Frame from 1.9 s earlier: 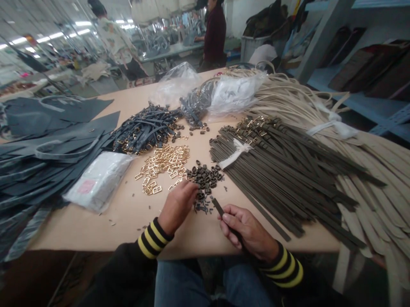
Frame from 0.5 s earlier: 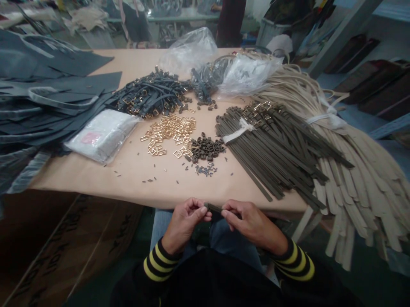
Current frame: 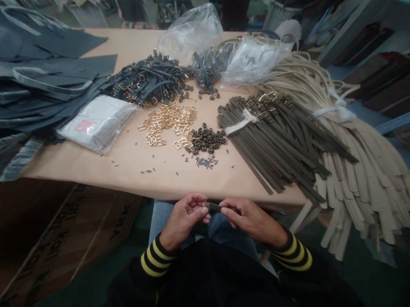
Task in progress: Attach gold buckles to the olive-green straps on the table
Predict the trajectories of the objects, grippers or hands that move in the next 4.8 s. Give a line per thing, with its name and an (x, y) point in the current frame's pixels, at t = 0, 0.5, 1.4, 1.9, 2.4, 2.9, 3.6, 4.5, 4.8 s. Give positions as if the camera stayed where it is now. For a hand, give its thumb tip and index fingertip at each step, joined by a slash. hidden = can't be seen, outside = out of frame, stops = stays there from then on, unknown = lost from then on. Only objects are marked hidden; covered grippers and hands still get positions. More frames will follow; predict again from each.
olive-green strap: (217, 207) (226, 203) (217, 213) (207, 208) (209, 192) (210, 183) (217, 179) (228, 199) (228, 206)
gold buckle: hidden hidden hidden hidden hidden hidden (198, 165) (223, 218) (219, 213)
small olive keeper loop: (208, 206) (214, 211) (213, 213) (204, 207) hidden hidden hidden hidden hidden
left hand: (211, 209)/(206, 203) (217, 212)/(216, 211) (210, 211)/(217, 208) (215, 208)/(213, 212) (208, 189)/(208, 198) (200, 170)/(199, 181) (198, 162)/(198, 164) (228, 215)/(220, 221) (225, 211)/(218, 217)
right hand: (223, 209)/(222, 217) (216, 211)/(218, 217) (217, 210)/(225, 223) (211, 202)/(207, 202) (210, 193)/(209, 200) (213, 186)/(215, 194) (219, 184)/(219, 187) (222, 209)/(223, 214) (220, 213)/(223, 220)

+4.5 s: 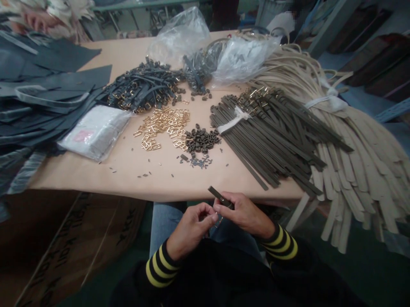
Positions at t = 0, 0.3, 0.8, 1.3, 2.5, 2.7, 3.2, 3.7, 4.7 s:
olive-green strap: (221, 198) (222, 205) (222, 204) (220, 208) (220, 211) (222, 208) (218, 212) (217, 213) (222, 222)
left hand: (221, 213)/(214, 219) (217, 210)/(213, 216) (221, 217)/(215, 222) (220, 216)/(217, 227) (217, 221)/(211, 224) (214, 214)/(207, 219) (214, 214)/(211, 219) (213, 217)/(214, 223) (212, 213)/(208, 223)
right hand: (215, 208)/(217, 213) (214, 212)/(218, 219) (215, 212)/(223, 225) (215, 215)/(223, 224) (216, 218)/(218, 223) (216, 217)/(216, 215) (217, 218)/(219, 222) (218, 217)/(217, 219) (227, 220)/(231, 228)

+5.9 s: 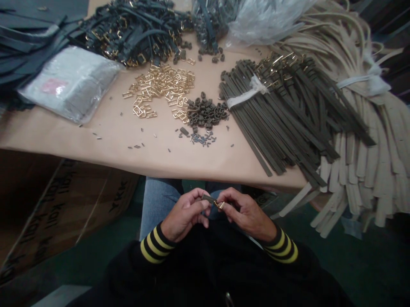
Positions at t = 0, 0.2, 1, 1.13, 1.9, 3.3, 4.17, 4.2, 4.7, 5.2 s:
olive-green strap: (213, 201) (212, 203) (214, 205) (214, 205) (215, 205) (210, 211) (205, 210) (206, 210) (212, 212) (212, 216)
gold buckle: (220, 206) (218, 207) (212, 208) (212, 208) (212, 205) (211, 212) (209, 216) (209, 216) (216, 213) (213, 219)
left hand: (214, 203)/(210, 201) (212, 200)/(207, 202) (213, 200)/(207, 203) (212, 199)/(205, 202) (211, 202)/(203, 205) (209, 208)/(203, 208) (211, 212)/(205, 210) (211, 212)/(205, 210) (207, 215)/(216, 213) (205, 216)/(208, 221)
right hand: (220, 205)/(218, 207) (220, 207)/(218, 209) (217, 208)/(211, 204) (217, 210)/(210, 203) (213, 209)/(209, 202) (215, 214)/(209, 210) (208, 215)/(210, 212) (207, 215)/(210, 212) (212, 214)/(212, 210) (209, 220)/(206, 218)

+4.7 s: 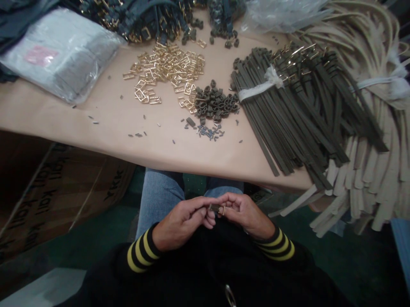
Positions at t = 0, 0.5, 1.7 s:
left hand: (212, 212)/(221, 210) (210, 213)/(211, 218) (213, 207)/(204, 208)
right hand: (217, 211)/(216, 207) (213, 216)/(209, 214) (216, 211)/(214, 211)

